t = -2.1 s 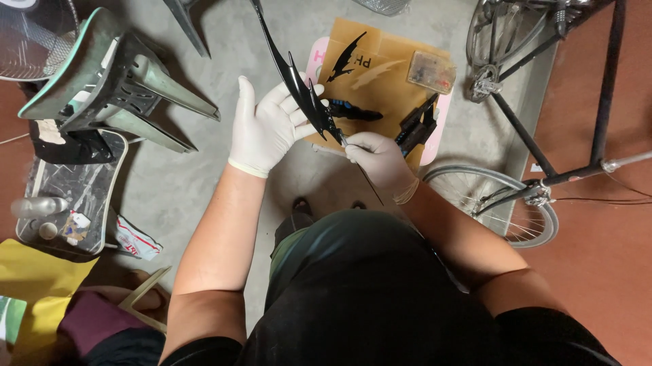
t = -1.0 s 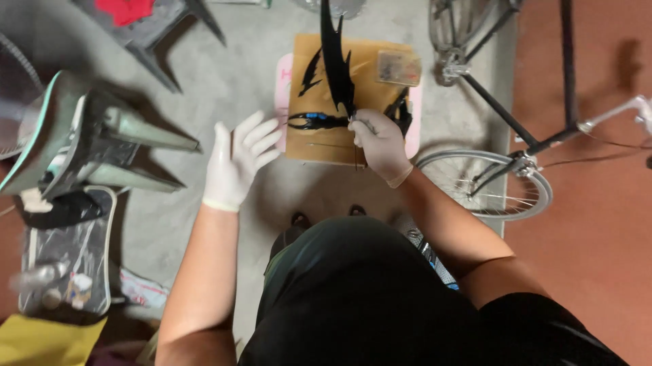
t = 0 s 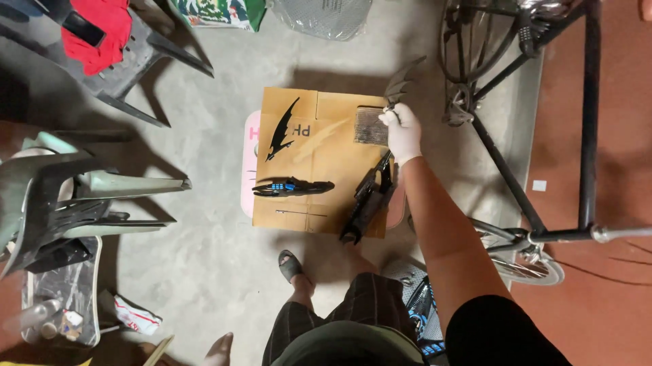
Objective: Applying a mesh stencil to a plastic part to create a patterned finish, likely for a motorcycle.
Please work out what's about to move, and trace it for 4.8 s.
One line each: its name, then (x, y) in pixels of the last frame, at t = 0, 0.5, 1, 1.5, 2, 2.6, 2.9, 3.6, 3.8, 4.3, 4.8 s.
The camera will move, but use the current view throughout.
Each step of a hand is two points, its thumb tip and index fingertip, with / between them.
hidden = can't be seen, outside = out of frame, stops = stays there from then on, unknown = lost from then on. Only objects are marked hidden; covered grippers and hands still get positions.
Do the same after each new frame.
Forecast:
black wing-shaped plastic part on a clip stick: (400, 81) (393, 93) (385, 102) (384, 102) (388, 103) (410, 107) (417, 108) (424, 113) stops
left hand: (230, 333)/(227, 336) (253, 335)/(249, 336) (250, 364)/(250, 345) (254, 350)/(250, 350) stops
right hand: (389, 112)/(384, 112) (383, 115)/(381, 113) (381, 119)/(379, 111) (379, 120)/(377, 115) (377, 122)/(377, 123) stops

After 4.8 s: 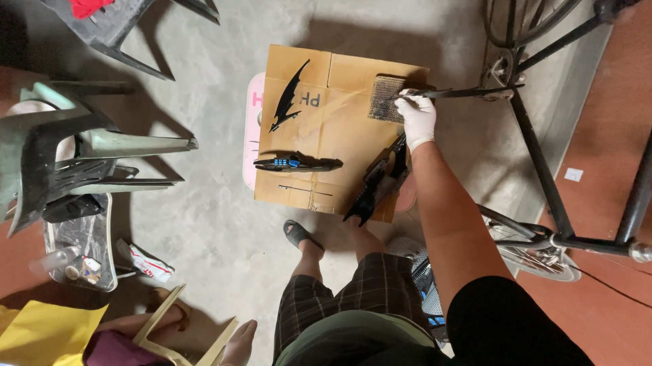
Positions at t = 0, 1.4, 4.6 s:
black wing-shaped plastic part on a clip stick: (458, 93) (459, 94) (477, 95)
left hand: (255, 321)/(252, 322) (257, 319)/(255, 318) (209, 323)/(211, 323)
right hand: (396, 99)/(401, 95) (401, 102)/(406, 96) (283, 202)/(288, 206)

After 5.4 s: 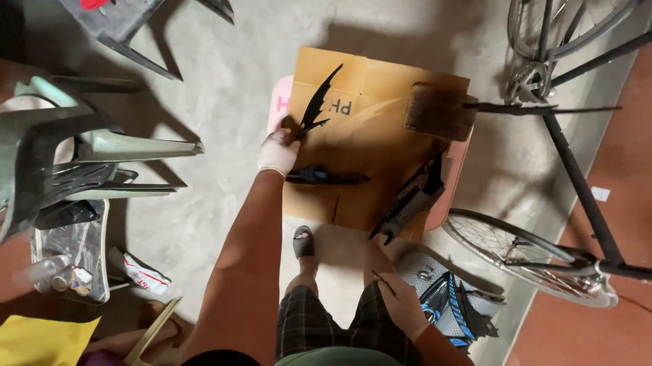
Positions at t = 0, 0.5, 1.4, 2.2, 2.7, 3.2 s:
thin stick with metal clip: (385, 284) (365, 136) (352, 116) (356, 118) (339, 122) (334, 121)
left hand: (296, 142)/(289, 131) (270, 142)/(273, 135) (293, 142)/(297, 140) (285, 137)/(292, 133) stops
right hand: (381, 282)/(373, 279) (347, 140)/(351, 133) (332, 125)/(328, 123) (337, 127)/(336, 130) (318, 131)/(319, 133) (314, 129)/(316, 131)

